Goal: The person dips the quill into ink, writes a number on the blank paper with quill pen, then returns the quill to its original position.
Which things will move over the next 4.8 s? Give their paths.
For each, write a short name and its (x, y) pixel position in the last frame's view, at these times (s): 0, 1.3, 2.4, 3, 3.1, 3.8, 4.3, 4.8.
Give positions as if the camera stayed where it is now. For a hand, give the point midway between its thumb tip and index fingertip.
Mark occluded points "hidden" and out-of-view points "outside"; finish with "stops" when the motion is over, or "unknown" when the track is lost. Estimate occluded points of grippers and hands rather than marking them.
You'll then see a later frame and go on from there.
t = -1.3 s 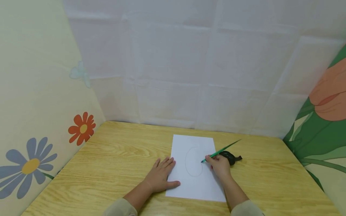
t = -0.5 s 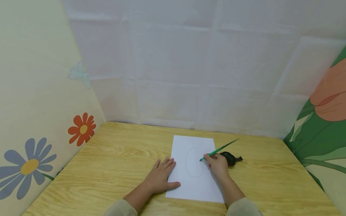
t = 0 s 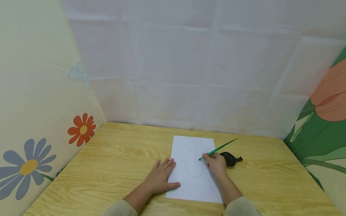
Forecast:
green feather quill pen: (218, 149) (214, 147) (211, 146) (209, 146) stops
right hand: (198, 156) (195, 154) (192, 154) (190, 154) stops

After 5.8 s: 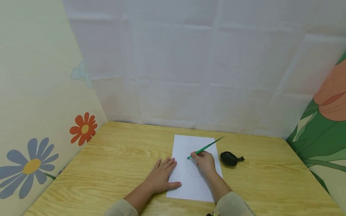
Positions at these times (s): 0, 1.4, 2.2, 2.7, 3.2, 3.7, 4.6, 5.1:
green feather quill pen: (206, 147) (241, 150) (260, 153) (261, 158) (257, 164) (251, 169) (250, 172) (250, 177)
right hand: (187, 155) (215, 150) (232, 152) (235, 150) (235, 151) (235, 152) (242, 151) (239, 154)

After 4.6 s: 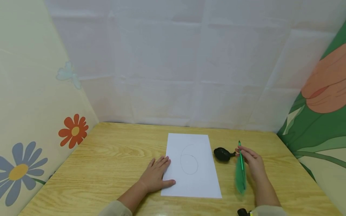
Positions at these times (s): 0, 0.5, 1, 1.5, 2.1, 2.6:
green feather quill pen: (242, 167) (242, 171) (242, 174) stops
right hand: (233, 147) (231, 150) (230, 153) (230, 156) stops

